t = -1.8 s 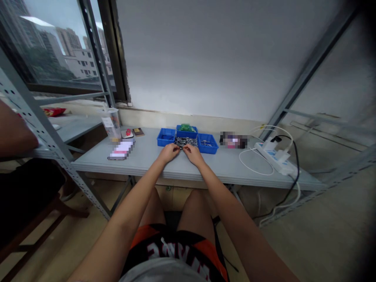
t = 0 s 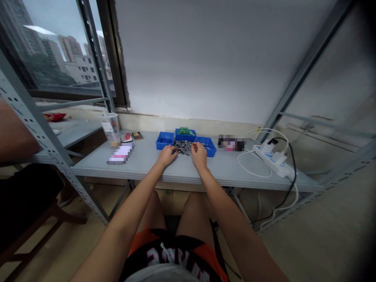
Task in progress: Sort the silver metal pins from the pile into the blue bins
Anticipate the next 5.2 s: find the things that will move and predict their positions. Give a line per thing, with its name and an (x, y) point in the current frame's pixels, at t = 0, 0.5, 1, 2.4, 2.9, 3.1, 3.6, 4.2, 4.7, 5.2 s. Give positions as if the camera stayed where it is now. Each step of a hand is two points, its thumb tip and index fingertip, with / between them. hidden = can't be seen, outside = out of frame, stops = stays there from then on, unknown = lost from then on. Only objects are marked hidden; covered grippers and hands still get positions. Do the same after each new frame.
small bunch of silver metal pins: (193, 146) (190, 147) (202, 139) (203, 145) hidden hidden hidden hidden hidden hidden
left hand: (177, 152)/(178, 150) (175, 154)/(176, 153) (175, 154)/(176, 154) (184, 155)/(185, 156) (182, 147)/(185, 148) (182, 147)/(183, 147) (179, 146)/(179, 147) (179, 151)/(176, 153) (178, 151)/(177, 152) (183, 146)/(183, 147)
right hand: (194, 145)/(192, 145) (190, 148)/(188, 144) (200, 141)/(199, 139) (205, 148)/(203, 150) (200, 140)/(201, 141) (185, 151)/(185, 152) (184, 148)/(183, 148) (184, 152)/(181, 152) (184, 151)/(181, 149) (184, 150)/(184, 152)

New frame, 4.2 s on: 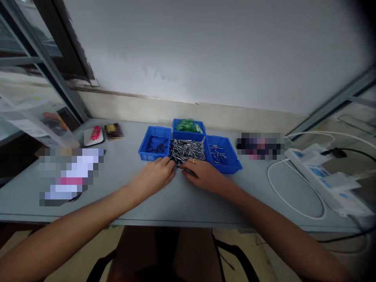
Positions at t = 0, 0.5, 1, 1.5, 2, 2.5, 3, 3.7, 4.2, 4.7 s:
small bunch of silver metal pins: (181, 167) (181, 168) (184, 172) (185, 173) (184, 175) (183, 171) (185, 166) (185, 167) (185, 175) (186, 169)
left hand: (175, 172)/(171, 171) (174, 170)/(172, 170) (182, 172)/(182, 170) (183, 171)/(183, 172) (182, 177)/(179, 177) (178, 176)/(179, 177) (181, 167)/(184, 165) (181, 170)/(184, 166) (182, 177)/(183, 175) (183, 171)/(184, 170)
right hand: (184, 172)/(179, 170) (185, 172)/(179, 167) (185, 175)/(184, 174) (186, 175)/(189, 175) (186, 179)/(186, 177) (189, 173)/(184, 171) (189, 169)/(185, 167) (189, 172)/(185, 169) (191, 178)/(182, 176) (192, 172)/(185, 171)

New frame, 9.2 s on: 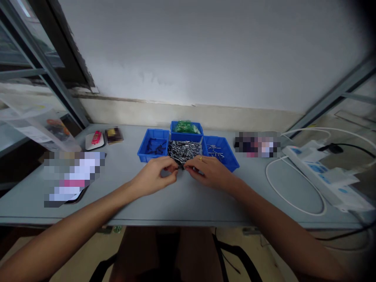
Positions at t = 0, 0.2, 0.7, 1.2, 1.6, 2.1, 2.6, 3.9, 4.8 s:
small bunch of silver metal pins: (184, 166) (184, 166) (184, 167) (184, 166) (182, 168) (184, 175) (183, 170) (185, 165) (183, 173)
left hand: (175, 173)/(177, 174) (174, 175)/(177, 175) (174, 172)/(177, 172) (178, 168)/(180, 164) (176, 169)/(179, 167) (178, 175)/(179, 175) (179, 171)/(179, 172) (178, 169)/(180, 165) (174, 173)/(178, 171)
right hand: (188, 169)/(184, 167) (188, 170)/(183, 166) (187, 171)/(183, 169) (187, 169)/(184, 166) (186, 172)/(182, 170) (187, 177)/(179, 174) (188, 173)/(181, 170) (187, 167)/(186, 166) (187, 177)/(177, 170)

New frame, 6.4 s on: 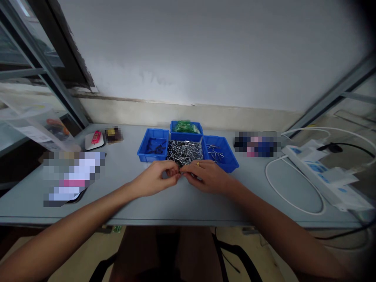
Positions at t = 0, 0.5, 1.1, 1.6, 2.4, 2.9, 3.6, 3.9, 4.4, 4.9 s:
left hand: (178, 177)/(177, 180) (176, 177)/(178, 177) (177, 169)/(178, 168) (177, 168)/(178, 166) (177, 167)/(179, 166) (178, 169)/(181, 167) (176, 170)/(178, 169) (177, 174)/(179, 173) (179, 173)/(181, 170) (180, 173)/(181, 172)

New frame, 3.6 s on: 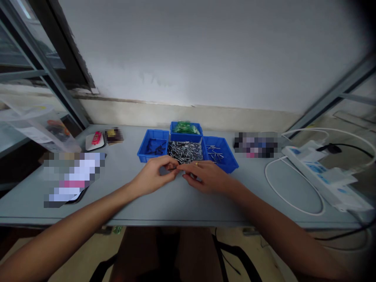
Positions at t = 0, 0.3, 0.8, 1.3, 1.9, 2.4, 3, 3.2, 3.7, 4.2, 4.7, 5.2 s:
small bunch of silver metal pins: (183, 172) (184, 174) (184, 172) (184, 172) (184, 176) (187, 167) (186, 165) (186, 165) (183, 168) (184, 176) (183, 171) (183, 168)
left hand: (176, 171)/(178, 169) (177, 174)/(179, 173) (179, 173)/(181, 170) (180, 173)/(181, 172) (182, 184)/(181, 184) (178, 174)/(179, 174) (179, 168)/(180, 167) (179, 168)/(180, 167) (177, 168)/(179, 165) (180, 176)/(180, 175) (180, 172)/(180, 171) (179, 174)/(180, 175)
right hand: (186, 176)/(177, 169) (187, 177)/(178, 172) (187, 176)/(180, 171) (187, 176)/(180, 172) (187, 177)/(177, 172) (189, 172)/(186, 170) (188, 170)/(186, 169) (188, 170)/(186, 168) (186, 172)/(184, 171) (187, 179)/(178, 175) (188, 174)/(180, 170) (188, 172)/(181, 169)

